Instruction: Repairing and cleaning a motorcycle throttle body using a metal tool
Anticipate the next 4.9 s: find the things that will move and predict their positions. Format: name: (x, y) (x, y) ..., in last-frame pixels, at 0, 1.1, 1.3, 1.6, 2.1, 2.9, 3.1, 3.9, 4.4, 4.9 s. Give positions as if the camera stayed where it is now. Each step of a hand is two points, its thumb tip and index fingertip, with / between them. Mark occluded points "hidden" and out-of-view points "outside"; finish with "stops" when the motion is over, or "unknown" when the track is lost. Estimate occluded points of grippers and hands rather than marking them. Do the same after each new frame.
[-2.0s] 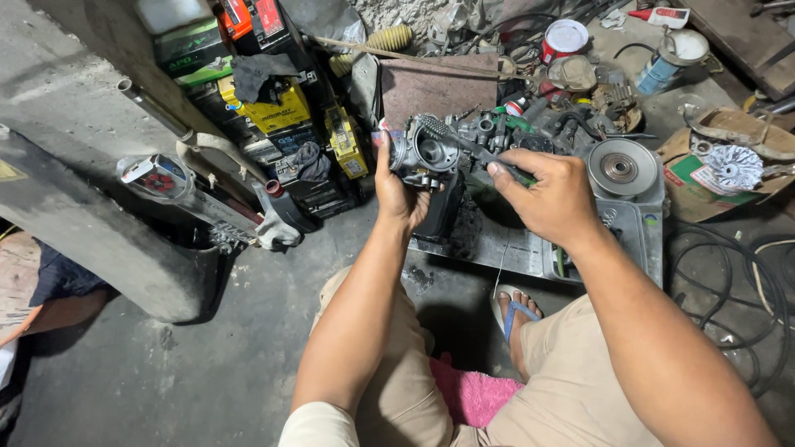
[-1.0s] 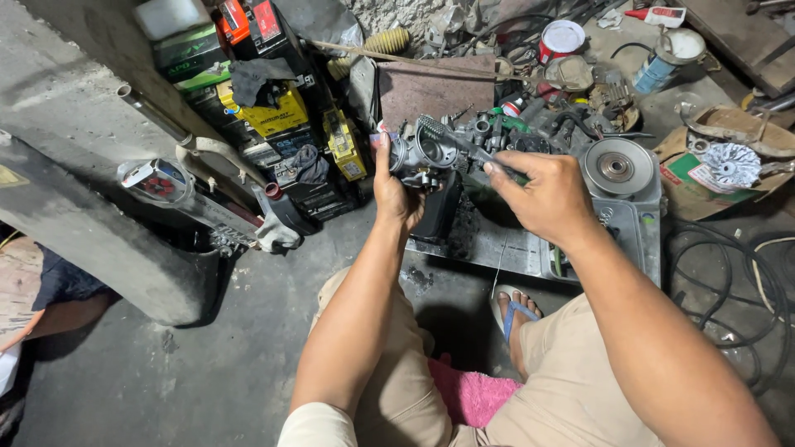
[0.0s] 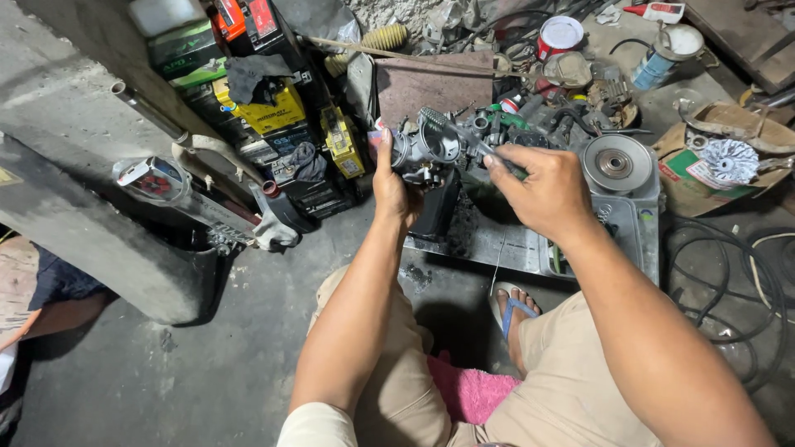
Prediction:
silver metal throttle body: (425, 149) (410, 146) (402, 154) (395, 153) (381, 144) (389, 141) stops
green-handled wire brush: (477, 145) (478, 169) (478, 172) (477, 148) (471, 154) (458, 161) (462, 161) (458, 163) (467, 158) (458, 161)
left hand: (387, 128)/(417, 133) (370, 136)/(403, 141) (358, 136)/(402, 141) (358, 133)/(393, 135) (346, 135)/(376, 131) (357, 133)/(384, 127) stops
right hand: (495, 162)/(496, 156) (479, 189)/(487, 191) (485, 173)/(486, 172) (501, 160)/(502, 148) (488, 156)/(505, 158) (476, 166)/(496, 167) (479, 163)/(501, 164) (477, 169)/(498, 172) (482, 158)/(503, 173) (473, 162)/(499, 172)

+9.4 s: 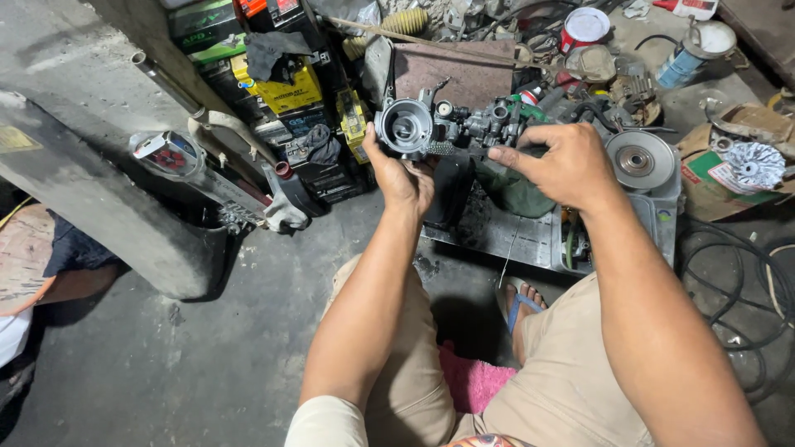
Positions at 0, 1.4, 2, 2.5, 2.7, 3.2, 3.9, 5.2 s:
right hand: (495, 153)/(519, 159) (497, 156)/(524, 168) (501, 155)/(533, 163) (504, 144)/(533, 166) (504, 148)/(532, 163) (502, 155)/(530, 170) (499, 147)/(519, 192) (496, 154)/(516, 171)

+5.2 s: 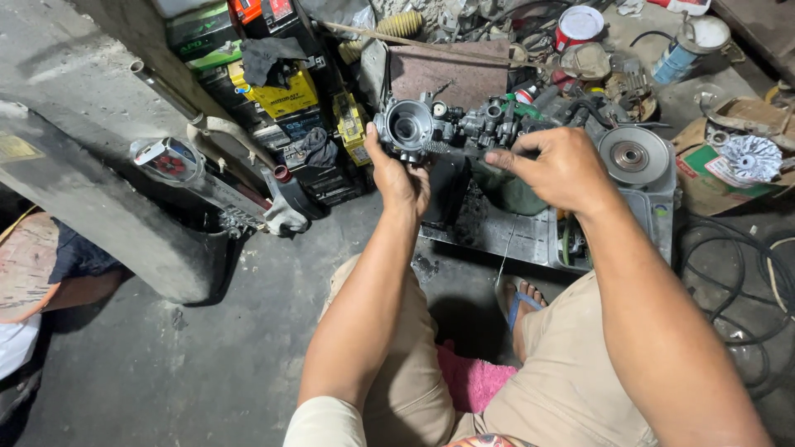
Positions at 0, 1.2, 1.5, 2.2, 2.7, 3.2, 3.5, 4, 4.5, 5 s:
green-handled wire brush: (478, 154) (478, 147) (496, 133) (476, 145) (500, 129) (493, 133) (497, 146) (509, 127) (503, 120) (500, 117)
left hand: (376, 126)/(399, 128) (385, 117)/(409, 141) (385, 117)/(407, 140) (385, 116)/(402, 137) (375, 117)/(396, 113) (389, 129)/(406, 118) (402, 132)/(394, 120) (381, 126)/(398, 115) (364, 124)/(408, 106) (365, 122)/(405, 110)
right hand: (487, 152)/(509, 170) (502, 156)/(510, 150) (517, 145)/(529, 143) (495, 153)/(507, 153) (519, 136)/(528, 141) (515, 143)/(536, 149) (504, 152)/(542, 173) (525, 133)/(531, 166) (526, 122)/(528, 152) (527, 121)/(530, 150)

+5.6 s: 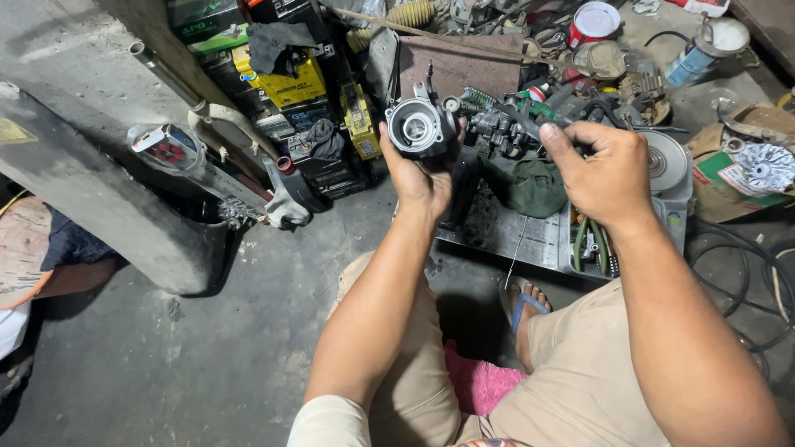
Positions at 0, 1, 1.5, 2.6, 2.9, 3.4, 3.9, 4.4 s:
silver metal throttle body: (420, 127) (418, 127) (419, 127) (434, 128) (446, 131) (449, 132) (440, 128) (424, 125)
green-handled wire brush: (524, 122) (520, 141) (518, 142) (487, 160) (492, 150) (504, 135) (519, 136) (515, 155)
left hand: (379, 115)/(422, 108) (383, 123)/(406, 107) (383, 123)/(409, 107) (397, 119)/(419, 113) (413, 110)/(437, 114) (419, 112)/(431, 126) (404, 116)/(425, 120) (385, 110)/(408, 110)
right hand: (549, 128)/(552, 154) (537, 151)/(554, 157) (533, 150)/(553, 159) (502, 167)/(517, 170) (506, 155)/(524, 160) (517, 143)/(540, 152) (533, 148)/(556, 153) (529, 161)/(556, 171)

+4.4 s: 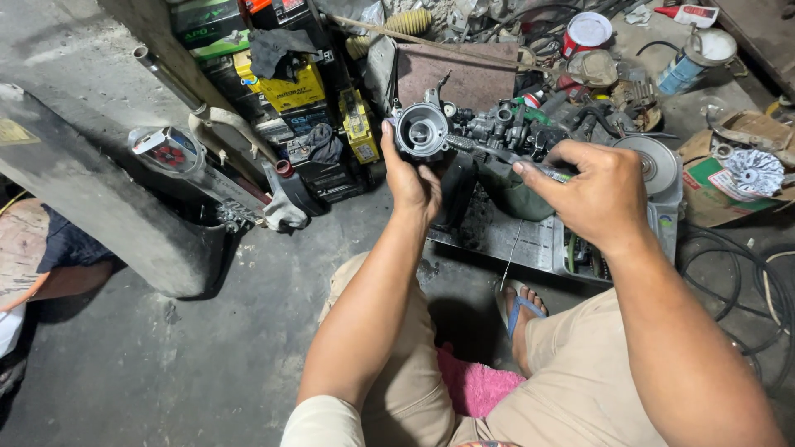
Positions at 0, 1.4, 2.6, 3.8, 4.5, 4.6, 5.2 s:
silver metal throttle body: (421, 129) (423, 131) (447, 136) (424, 132) (443, 138) (448, 139) (441, 135)
green-handled wire brush: (509, 158) (492, 166) (520, 138) (507, 158) (486, 159) (497, 140) (522, 132)
left hand: (383, 114)/(406, 114) (386, 111)/(404, 109) (412, 113)/(434, 118) (387, 117)/(411, 114) (412, 122)/(437, 126) (417, 126)/(442, 135) (405, 116)/(436, 125)
right hand: (523, 164)/(549, 173) (510, 170)/(535, 177) (533, 150)/(557, 158) (524, 165)/(550, 175) (501, 168)/(514, 171) (515, 159)/(527, 161) (533, 146)/(550, 153)

